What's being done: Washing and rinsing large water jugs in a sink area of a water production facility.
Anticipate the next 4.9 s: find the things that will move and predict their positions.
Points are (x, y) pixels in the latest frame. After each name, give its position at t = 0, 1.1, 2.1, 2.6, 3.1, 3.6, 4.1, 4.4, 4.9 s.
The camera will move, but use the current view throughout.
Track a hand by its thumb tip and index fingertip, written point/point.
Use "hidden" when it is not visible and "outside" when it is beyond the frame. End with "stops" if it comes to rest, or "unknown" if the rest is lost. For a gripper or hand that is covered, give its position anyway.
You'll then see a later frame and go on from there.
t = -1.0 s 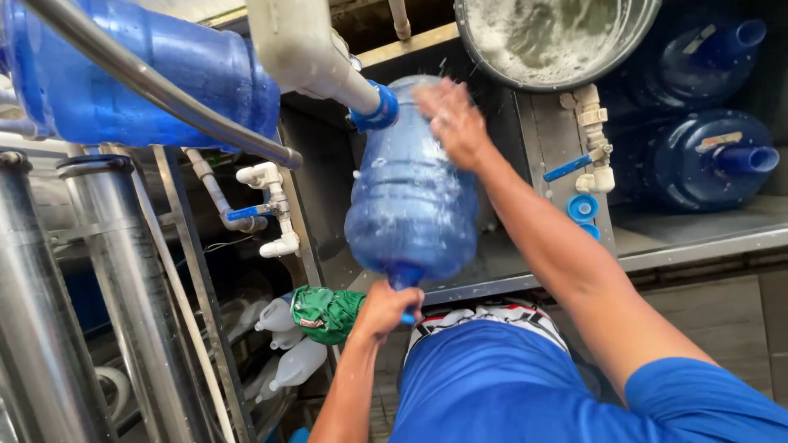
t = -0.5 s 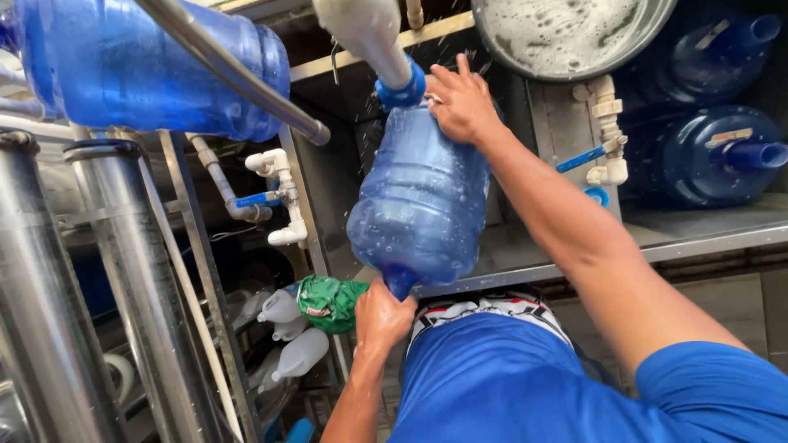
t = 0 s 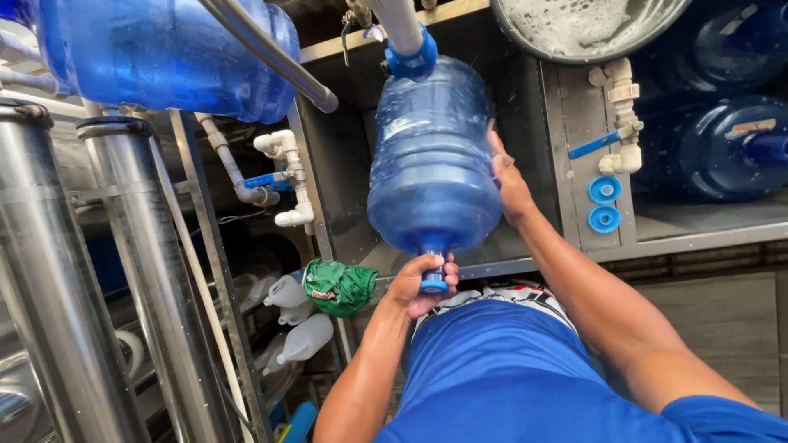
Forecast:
large blue water jug: (432, 166) (447, 186) (419, 157) (434, 173) (459, 163) (449, 196) (430, 274) (427, 284) (416, 285)
brownish scrubbing sponge: (491, 145) (421, 137) (506, 228) outside (441, 160) (402, 196) (460, 168) hidden hidden
blue jug cap: (433, 287) (467, 327) (468, 306) (459, 310) hidden hidden hidden hidden hidden
left hand: (440, 259)/(447, 258) (475, 303)/(472, 306) (471, 277)/(474, 275) (464, 283)/(464, 291) (465, 285)/(445, 281) (450, 309)/(427, 305) (387, 367)/(372, 361) (375, 368)/(366, 363) (376, 364)/(365, 339)
right hand: (489, 156)/(479, 132) (439, 168)/(418, 141) (517, 186)/(482, 199) outside (463, 169)/(444, 152) (426, 212)/(404, 192) (481, 179)/(457, 169) (460, 182)/(439, 166) (452, 195)/(440, 166)

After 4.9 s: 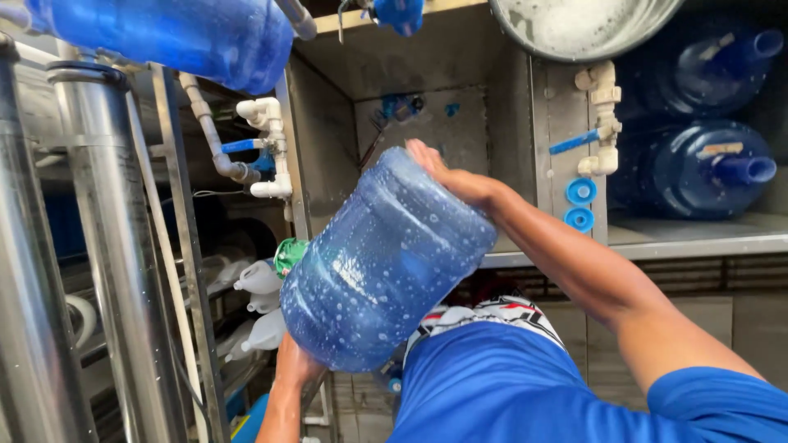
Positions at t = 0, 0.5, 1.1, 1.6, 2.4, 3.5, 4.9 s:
large blue water jug: (384, 262) (384, 233) (402, 203) (411, 214) (394, 229) (392, 329) outside
brownish scrubbing sponge: hidden hidden (583, 12) outside stops
blue jug cap: hidden (263, 308) (388, 173) (451, 161) (528, 146) hidden hidden
left hand: (337, 342)/(328, 316) (311, 303)/(278, 272) (400, 177)/(386, 136) (388, 149)/(413, 126) (406, 199)/(380, 166) (409, 343)/(371, 296) outside
right hand: (427, 171)/(420, 144) (493, 164)/(478, 170) (552, 28)/(576, 16) (383, 139)/(404, 133) (567, 105)/(543, 115) (534, 159)/(548, 124) (777, 136)/(749, 131)

